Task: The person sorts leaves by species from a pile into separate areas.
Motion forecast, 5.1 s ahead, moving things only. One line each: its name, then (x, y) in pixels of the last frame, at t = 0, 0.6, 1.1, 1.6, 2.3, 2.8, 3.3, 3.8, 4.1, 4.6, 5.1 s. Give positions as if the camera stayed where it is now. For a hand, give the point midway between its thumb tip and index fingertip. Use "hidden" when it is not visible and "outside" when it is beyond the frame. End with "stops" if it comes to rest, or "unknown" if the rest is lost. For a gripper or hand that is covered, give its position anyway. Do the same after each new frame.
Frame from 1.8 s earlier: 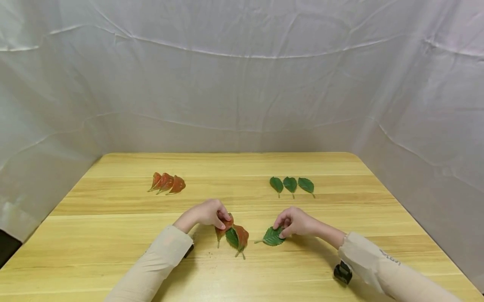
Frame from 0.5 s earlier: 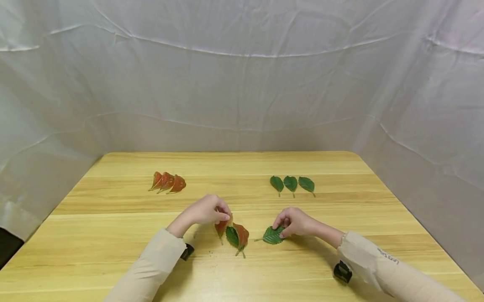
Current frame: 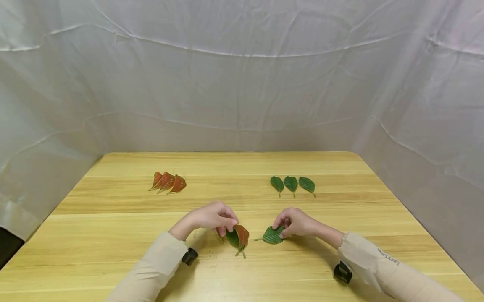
red leaf: (242, 235) (243, 237) (244, 230) (243, 212) (221, 192) (211, 186) (203, 184) (198, 183) stops
left hand: (239, 224) (245, 230) (245, 226) (238, 211) (220, 192) (210, 186) (201, 182) (197, 181) stops

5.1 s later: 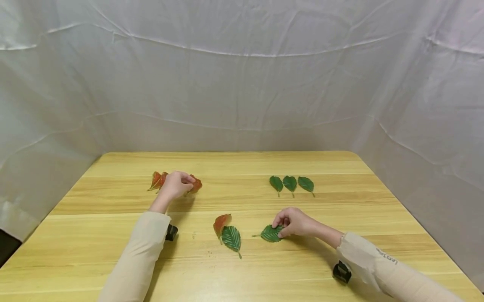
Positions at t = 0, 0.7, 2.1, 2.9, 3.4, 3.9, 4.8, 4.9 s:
green leaf: (231, 238) (231, 238) (231, 238) (231, 238) (231, 238) (232, 238) (242, 230) (244, 228)
left hand: (195, 183) (207, 189) (225, 219) (226, 223) stops
right hand: (278, 233) (278, 233) (279, 234) (270, 229) (249, 233) (240, 238) (248, 227) (250, 226)

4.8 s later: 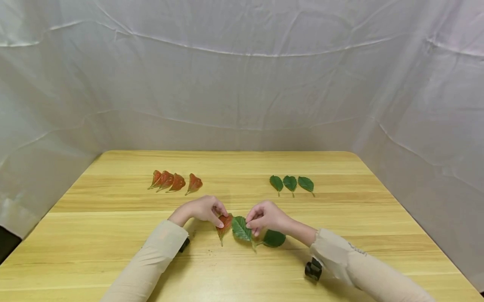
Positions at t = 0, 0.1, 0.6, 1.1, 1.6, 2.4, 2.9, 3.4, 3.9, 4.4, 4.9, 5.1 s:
green leaf: (242, 229) (244, 227) (257, 215) (274, 206) (282, 206) (285, 209) stops
right hand: (248, 226) (250, 225) (264, 212) (281, 204) (289, 204) (291, 207) (288, 208) (283, 218) (278, 234) (278, 238) stops

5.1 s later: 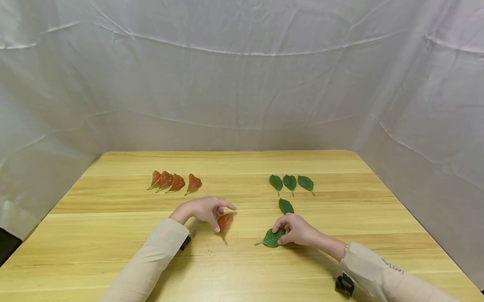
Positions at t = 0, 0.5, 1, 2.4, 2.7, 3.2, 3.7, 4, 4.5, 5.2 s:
red leaf: (225, 224) (221, 227) (214, 235) (219, 204) (216, 194) (211, 182) (207, 179) (207, 181) stops
left hand: (229, 221) (224, 226) (211, 232) (217, 197) (216, 187) (209, 178) stops

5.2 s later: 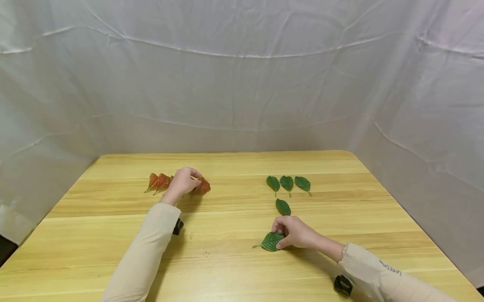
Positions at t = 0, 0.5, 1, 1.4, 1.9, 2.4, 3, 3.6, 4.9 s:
green leaf: (272, 242) (272, 242) (272, 242) (272, 242) (272, 242) (272, 242) (272, 242) (275, 240) (289, 217)
left hand: (203, 179) (209, 183) (215, 194) (220, 205) (225, 221) (220, 208) (206, 191) (202, 187) (200, 189)
right hand: (277, 240) (276, 241) (277, 242) (277, 241) (277, 242) (277, 241) (276, 241) (278, 238) (291, 207)

